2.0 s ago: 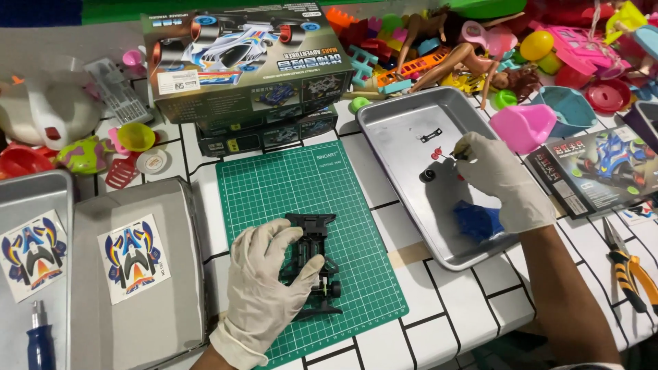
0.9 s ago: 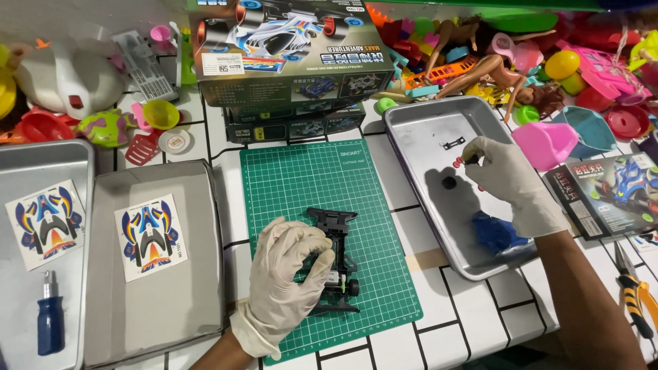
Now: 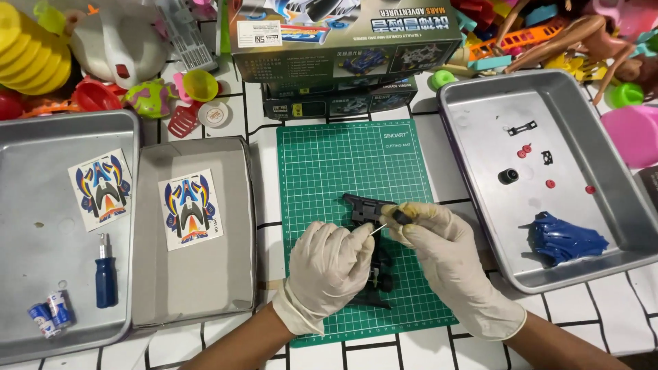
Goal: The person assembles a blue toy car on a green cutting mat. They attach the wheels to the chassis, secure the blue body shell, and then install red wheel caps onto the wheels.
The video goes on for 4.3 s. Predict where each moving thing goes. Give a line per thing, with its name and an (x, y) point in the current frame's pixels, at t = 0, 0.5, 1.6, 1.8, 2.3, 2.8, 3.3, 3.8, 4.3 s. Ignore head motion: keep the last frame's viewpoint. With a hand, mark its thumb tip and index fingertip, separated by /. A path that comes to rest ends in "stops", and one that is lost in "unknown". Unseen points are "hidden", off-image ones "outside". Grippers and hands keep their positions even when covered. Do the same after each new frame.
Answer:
black toy wheel: (402, 217) (395, 236) (394, 234) (393, 235) (391, 237) (389, 236) (392, 237) (396, 236) (452, 214)
thin metal axle: (378, 228) (382, 246) (380, 245) (380, 247) (378, 247) (379, 247) (380, 248) (384, 245) (424, 214)
left hand: (362, 233)/(369, 229) (376, 248)/(376, 245) (371, 254)/(374, 239) (372, 257)/(374, 242) (368, 258)/(370, 247) (369, 265)/(372, 263) (371, 256)/(350, 283) (368, 256)/(358, 277) (374, 245)/(348, 217)
right hand: (406, 229)/(401, 211) (399, 253)/(402, 235) (397, 251)/(402, 239) (399, 251)/(405, 240) (395, 256)/(403, 249) (395, 250)/(395, 239) (397, 255)/(401, 244) (395, 254)/(399, 236) (444, 222)/(453, 199)

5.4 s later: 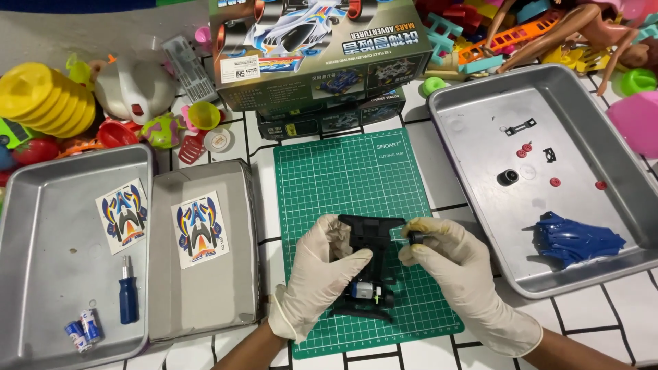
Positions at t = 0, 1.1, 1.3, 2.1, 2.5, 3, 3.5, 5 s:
black toy wheel: (415, 237) (390, 234) (385, 235) (383, 232) (381, 227) (391, 223) (389, 224) (387, 231)
black toy wheel: (507, 178) (507, 178) (507, 178) (496, 169) (428, 197) (336, 235) (345, 232) (342, 236)
left hand: (370, 248)/(354, 232) (360, 244)/(349, 222) (358, 242)/(345, 232) (350, 240)/(347, 238) (376, 265)/(375, 236) (340, 245)/(341, 225) (344, 247)/(346, 230) (343, 249)/(339, 225)
right hand: (414, 250)/(413, 226) (397, 261)/(396, 231) (400, 257)/(394, 238) (500, 178)/(494, 158) (372, 259)/(361, 257) (394, 230)/(390, 211) (390, 236)/(388, 220) (397, 237)/(387, 219)

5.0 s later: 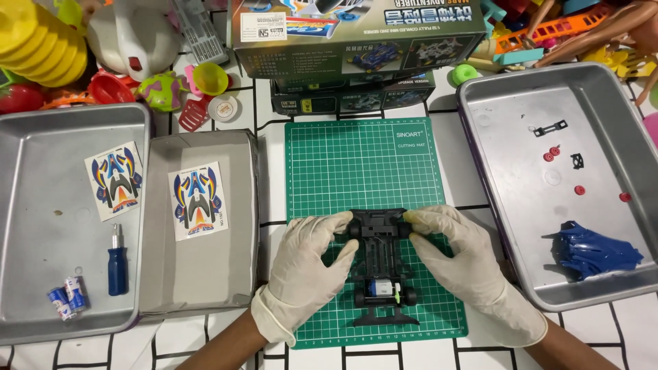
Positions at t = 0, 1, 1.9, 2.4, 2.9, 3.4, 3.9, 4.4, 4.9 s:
black toy car chassis: (380, 264) (382, 259) (403, 215) (375, 229) (373, 244) (374, 248) (374, 245) (366, 241) (370, 238)
black toy wheel: (404, 228) (402, 227) (414, 186) (380, 202) hidden hidden hidden hidden hidden
black toy wheel: (355, 228) (358, 226) (364, 213) hidden hidden hidden hidden hidden hidden
left hand: (355, 243)/(353, 217) (350, 236)/(360, 215) (355, 246)/(359, 208) (359, 243)/(359, 245) (356, 239)/(320, 268) (359, 243)/(319, 270) (357, 240)/(309, 266) (355, 238)/(308, 264) (359, 235)/(349, 262)
right hand: (413, 236)/(406, 216) (409, 245)/(406, 223) (370, 245)/(418, 178) (355, 251)/(373, 192) (353, 258)/(357, 203) (354, 257)/(354, 211) (353, 261)/(355, 212) (348, 241)/(345, 206) (350, 253)/(343, 212)

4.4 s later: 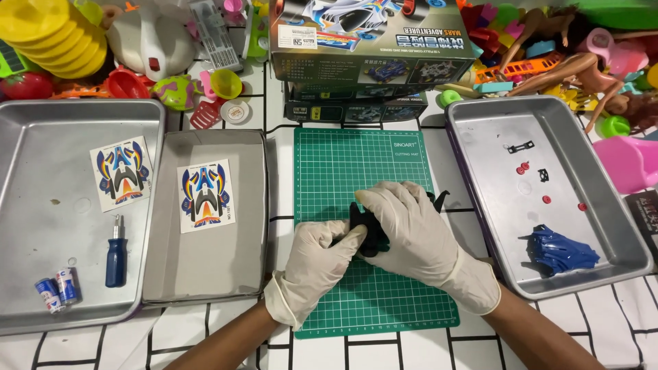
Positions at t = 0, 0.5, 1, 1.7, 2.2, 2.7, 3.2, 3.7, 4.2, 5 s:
black toy car chassis: (376, 231) (377, 232) (376, 229) (379, 224) (388, 225) (388, 225) (388, 225) (388, 225) (381, 237) (377, 235)
long black plastic clip: (520, 147) (520, 147) (520, 147) (520, 147) (520, 147) (527, 152) (416, 262) (418, 262) (383, 234) (377, 232)
left hand: (365, 229)/(322, 252) (366, 230)/(356, 254) (363, 229)/(353, 255) (362, 229)/(333, 243) (390, 265)/(348, 188) (386, 261)/(354, 200) (384, 255)/(350, 197) (386, 270)/(356, 202) (385, 266)/(355, 206) (378, 259)/(359, 207)
right hand: (359, 232)/(361, 196) (358, 245)/(356, 205) (356, 241)/(355, 201) (374, 264)/(403, 173) (510, 173)/(522, 156) (529, 154)/(521, 151) (413, 252)/(412, 248) (411, 279)/(417, 243) (386, 250)/(375, 211) (386, 239)/(382, 229)

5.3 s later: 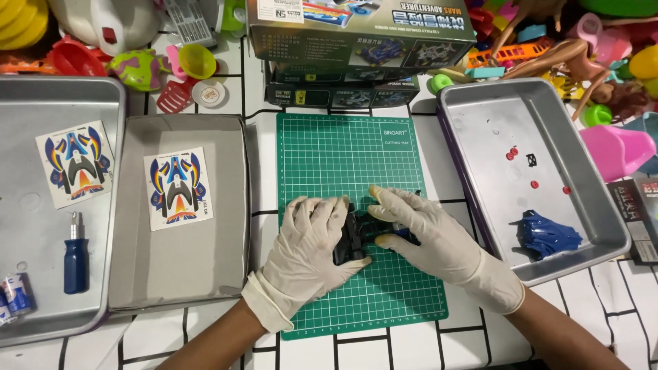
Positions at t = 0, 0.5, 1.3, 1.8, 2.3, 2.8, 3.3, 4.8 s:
black toy wheel: (358, 254) (359, 256) (358, 262) (359, 260) (365, 254) (375, 251) stops
blue toy car body shell: (548, 234) (548, 234) (548, 234) (548, 234) (548, 234) (556, 231) (527, 226) (403, 223)
left hand: (373, 258)/(344, 203) (364, 261)/(348, 205) (370, 254)/(363, 212) (367, 260)/(354, 214) (377, 266)/(348, 199) (373, 259)/(338, 192) (376, 260)/(329, 187) (379, 261)/(364, 190)
right hand: (376, 239)/(374, 192) (381, 234)/(375, 209) (390, 240)/(389, 227) (383, 243)/(390, 221) (408, 235)/(410, 217) (531, 240)/(554, 228) (507, 251)/(529, 231) (424, 241)/(420, 175)

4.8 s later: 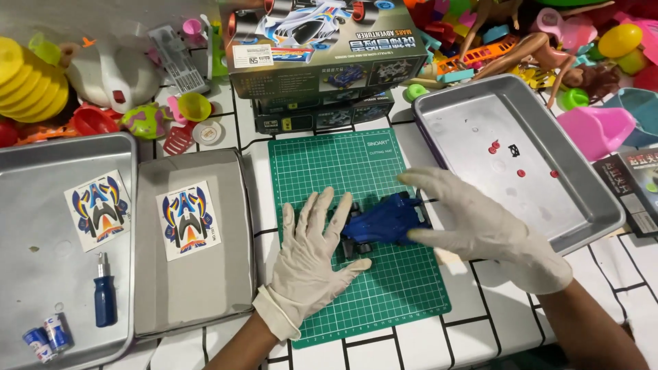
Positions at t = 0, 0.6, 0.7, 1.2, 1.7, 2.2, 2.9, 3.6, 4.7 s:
black toy car chassis: (372, 230) (381, 221) (376, 233) (360, 253) (358, 251) (363, 255) stops
blue toy car body shell: (386, 221) (378, 228) (373, 246) (358, 269) (359, 264) (362, 270) stops
left hand: (374, 261)/(349, 196) (379, 274)/(334, 193) (366, 274)/(339, 198) (363, 272)/(357, 233) (357, 281)/(351, 242) (358, 280)/(353, 249) (357, 280)/(355, 248) (357, 282)/(355, 249) (368, 284)/(356, 248)
right hand: (408, 235)/(398, 176) (399, 231)/(408, 190) (384, 252)/(392, 197) (371, 268)/(377, 254) (374, 269)/(380, 243) (371, 266)/(380, 252) (370, 267)/(382, 252) (372, 271)/(384, 254) (370, 272)/(385, 254)

